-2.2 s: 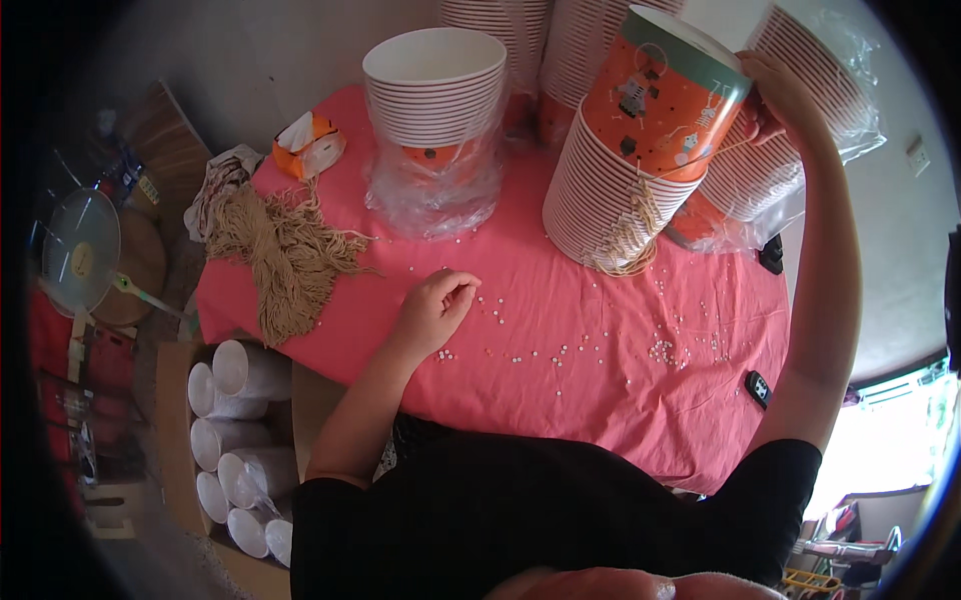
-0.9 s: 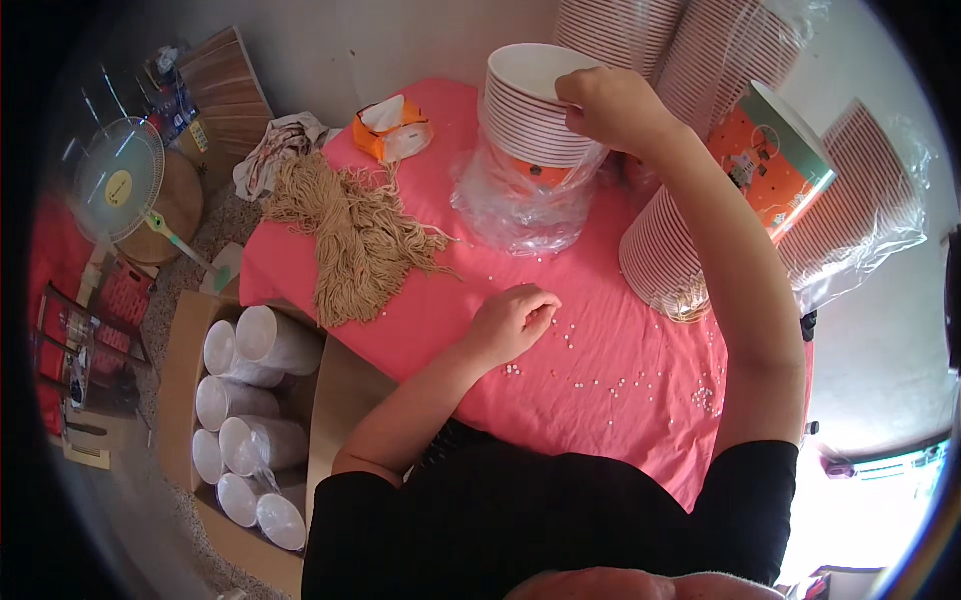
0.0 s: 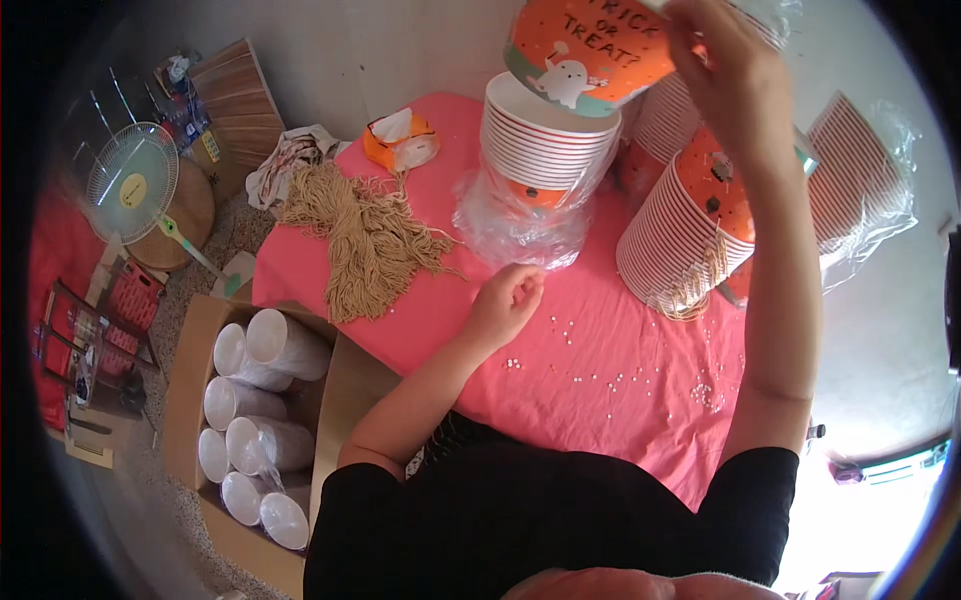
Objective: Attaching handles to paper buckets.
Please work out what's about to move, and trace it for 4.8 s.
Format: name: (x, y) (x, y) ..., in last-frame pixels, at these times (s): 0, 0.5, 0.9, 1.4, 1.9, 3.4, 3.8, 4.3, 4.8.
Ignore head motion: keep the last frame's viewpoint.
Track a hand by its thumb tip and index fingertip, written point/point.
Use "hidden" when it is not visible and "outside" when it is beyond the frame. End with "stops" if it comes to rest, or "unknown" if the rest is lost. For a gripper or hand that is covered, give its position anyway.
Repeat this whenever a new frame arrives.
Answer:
orange Halloween paper bucket: (589, 48) (598, 247) (571, 279) (560, 296) (547, 316) (562, 268) (566, 270) (580, 264) (579, 265)
left hand: (544, 292)/(544, 277) (552, 224)/(558, 203) (496, 240)/(523, 227) unknown
right hand: (677, 23)/(678, 14) (697, 254)/(702, 240) (653, 259)/(654, 247) (658, 251)/(651, 242) (626, 307)/(625, 291) (599, 298)/(590, 282) (598, 297)/(587, 278) (587, 312)/(574, 293) (583, 318)/(574, 298)

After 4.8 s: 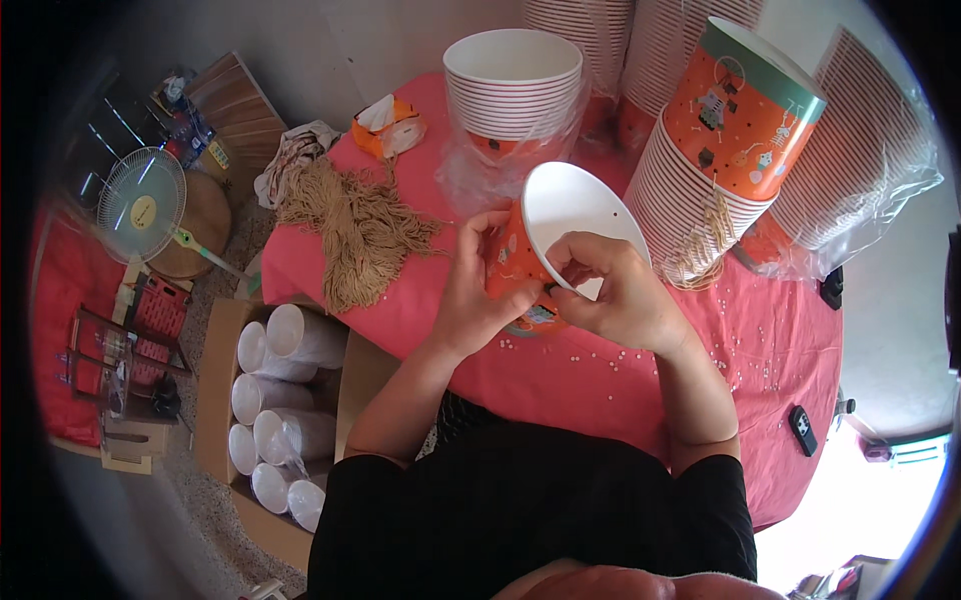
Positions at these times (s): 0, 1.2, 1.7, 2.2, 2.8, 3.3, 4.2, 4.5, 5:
orange Halloween paper bucket: (559, 237) (586, 258) (581, 266) (578, 269) (578, 269) (578, 269) (577, 271) (575, 264) (587, 280)
piece of tan twine: hidden hidden (462, 308) (469, 326) (466, 332) (480, 335) (490, 323) (496, 319) (590, 276)
left hand: (542, 285)/(507, 213) (464, 262)/(461, 249) (533, 359)/(528, 352) (549, 369)/(550, 361) (537, 365)/(534, 352) (523, 340)/(516, 342) (535, 311)/(530, 309) (537, 311)/(529, 306) (479, 312)/(478, 299)
right hand: (564, 295)/(552, 274) (554, 339)/(549, 307) (566, 351)/(550, 300) (563, 376)/(538, 341) (552, 365)/(552, 350) (584, 314)/(586, 300) (562, 309)/(554, 298) (559, 302)/(551, 297) (767, 195)/(758, 186)

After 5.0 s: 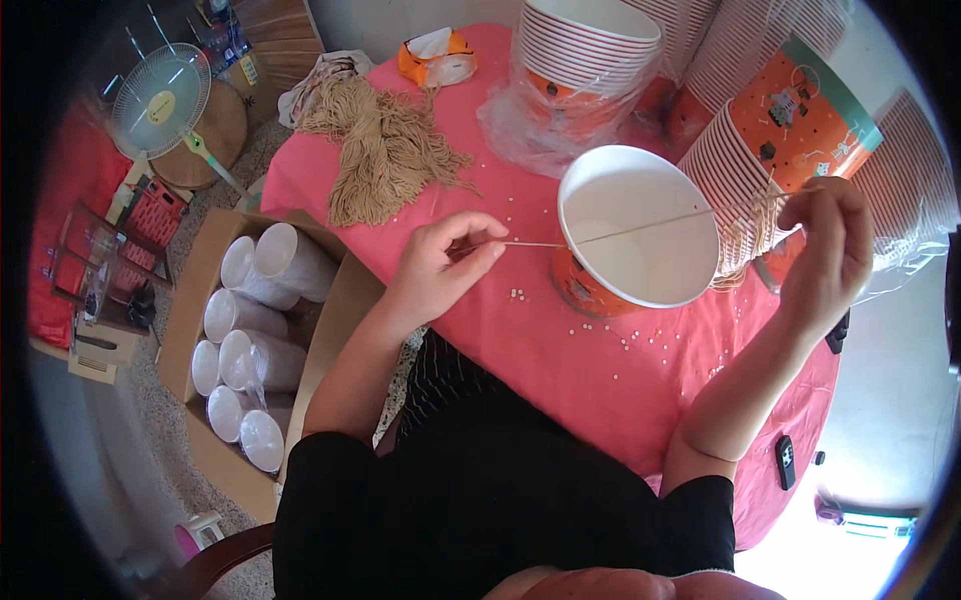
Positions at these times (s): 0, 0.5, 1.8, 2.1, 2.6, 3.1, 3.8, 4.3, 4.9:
piece of tan twine: (638, 228) (636, 261) (639, 291) (627, 277) (608, 278) (604, 300) (593, 306) (594, 304) (602, 304)
left hand: (500, 248)/(501, 234) (470, 268)/(498, 258) (587, 259)/(589, 249) (569, 236)/(574, 237) (566, 242)/(574, 233) (564, 249)/(574, 239) (569, 257)/(568, 251) (560, 244)/(559, 238) (544, 218)/(552, 229)
right hand: (824, 194)/(818, 182) (927, 316)/(920, 333) (633, 241)/(624, 226) (629, 224)/(624, 206) (638, 226)/(641, 220) (607, 242)/(609, 235) (592, 247)/(595, 248) (584, 253)/(598, 266) (584, 247)/(587, 230)

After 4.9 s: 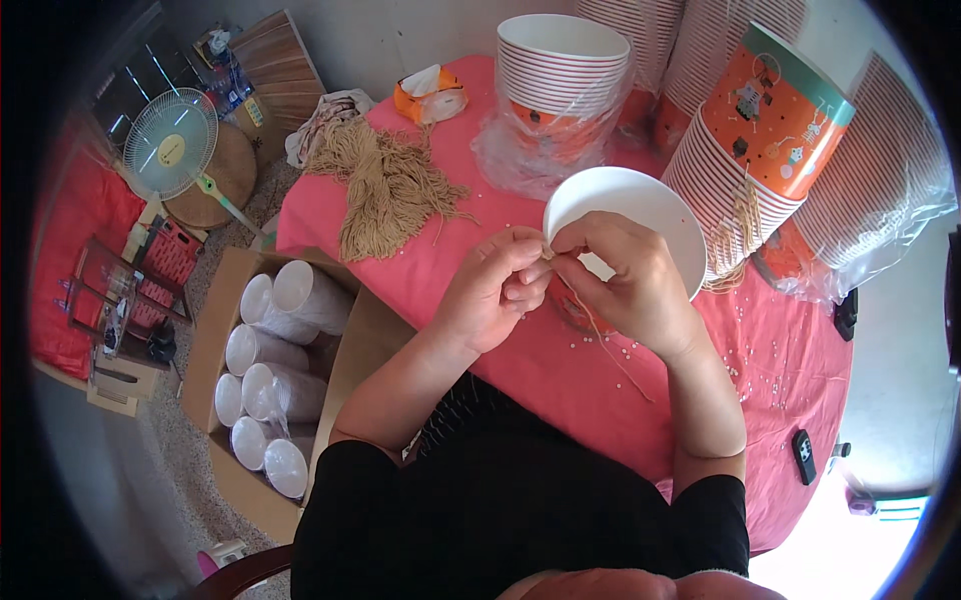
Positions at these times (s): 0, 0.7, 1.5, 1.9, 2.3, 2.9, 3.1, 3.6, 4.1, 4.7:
orange Halloween paper bucket: (616, 237) (616, 237) (616, 237) (616, 237) (616, 237) (613, 239) (590, 232) stops
piece of tan twine: (589, 315) (580, 298) (590, 285) (566, 240) (620, 220) (648, 209) (680, 191) (662, 180) (635, 205) (569, 215)
left hand: (529, 240)/(537, 250) (536, 263)/(541, 259) (553, 234)/(551, 224) (547, 247)/(541, 240) (520, 250)/(521, 247) (533, 235)/(529, 222) (519, 194)/(522, 177) (594, 278)/(610, 274) (508, 270)/(512, 267) (560, 271)/(560, 261)
right hand: (567, 263)/(567, 247) (596, 246)/(610, 241) (591, 244)/(601, 228) (591, 253)/(596, 245) (669, 217)/(669, 217) (681, 220)/(666, 231) (709, 236)/(687, 221) (700, 199)/(680, 174) (708, 164)/(695, 152) (580, 288)/(561, 238)

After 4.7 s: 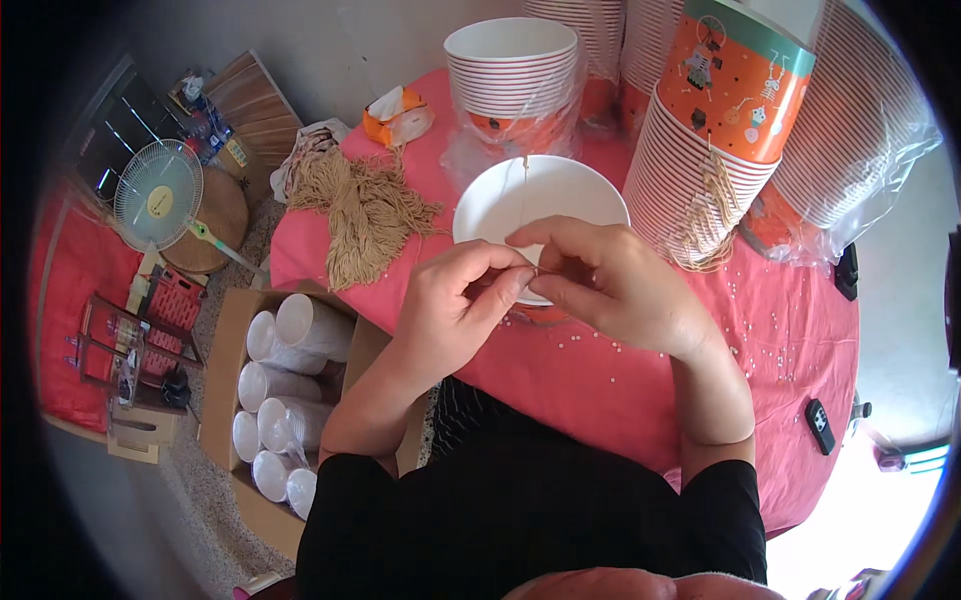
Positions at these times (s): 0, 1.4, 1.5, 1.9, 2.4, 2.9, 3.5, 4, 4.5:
orange Halloween paper bucket: (541, 225) (567, 218) (566, 218) (566, 217) (573, 225) (568, 228) (568, 228) (564, 232) (557, 235)
piece of tan twine: (524, 217) (563, 207) (561, 207) (558, 208) (570, 214) (577, 220) (569, 245) (545, 286) (553, 273)
left hand: (525, 274)/(523, 264) (516, 328)/(531, 314) (516, 329)/(532, 314) (517, 328)/(532, 316) (524, 305)/(527, 283) (528, 289)/(508, 277) (517, 312)/(507, 305) (477, 283)/(488, 240) (515, 287)/(528, 275)
right hand: (544, 289)/(518, 242) (577, 313)/(584, 306) (579, 311)/(581, 303) (572, 316)/(580, 309) (567, 314)/(561, 303) (563, 302)/(558, 284) (576, 274)/(557, 266) (570, 282)/(549, 263) (554, 270)/(546, 258)

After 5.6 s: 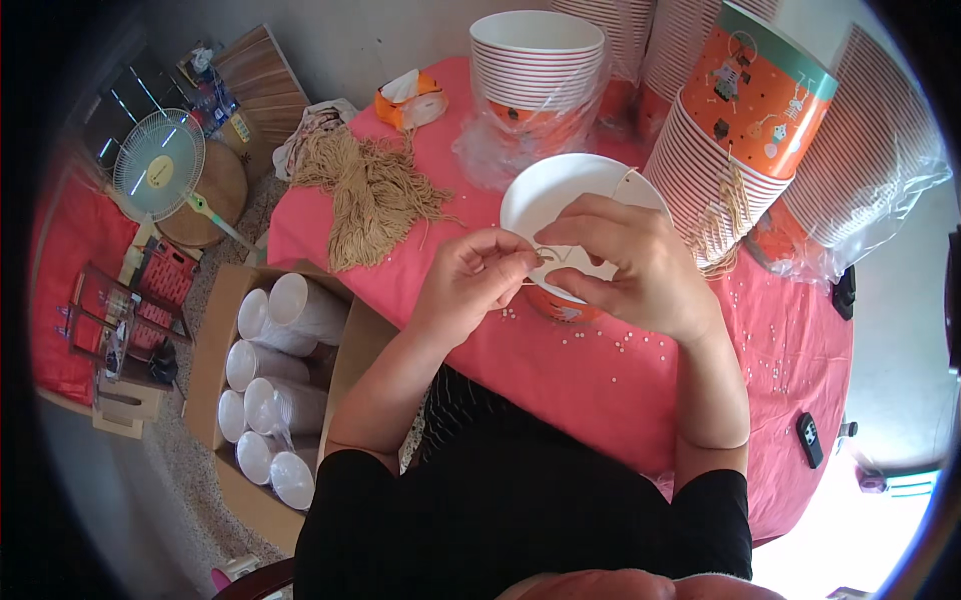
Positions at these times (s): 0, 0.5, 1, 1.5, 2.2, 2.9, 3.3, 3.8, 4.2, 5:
piece of tan twine: (553, 255) (563, 249) (546, 272) (541, 275) (538, 275) (527, 266) (537, 260) (550, 252) stops
left hand: (527, 258)/(536, 259) (535, 267)/(539, 262) (531, 276)/(537, 275) (539, 285)/(536, 275) (527, 275)/(521, 263) (506, 262)/(516, 261) (514, 263)/(518, 259) (519, 279)/(523, 274) (527, 258)/(526, 235) (528, 267)/(530, 248)
right hand: (564, 268)/(556, 243) (592, 249)/(588, 243) (565, 270)/(563, 266) (558, 275)/(560, 269) (553, 278)/(558, 280) (542, 273)/(542, 257) (562, 268)/(565, 259) (581, 246)/(583, 240) (577, 265)/(576, 246) (570, 270)/(569, 255)

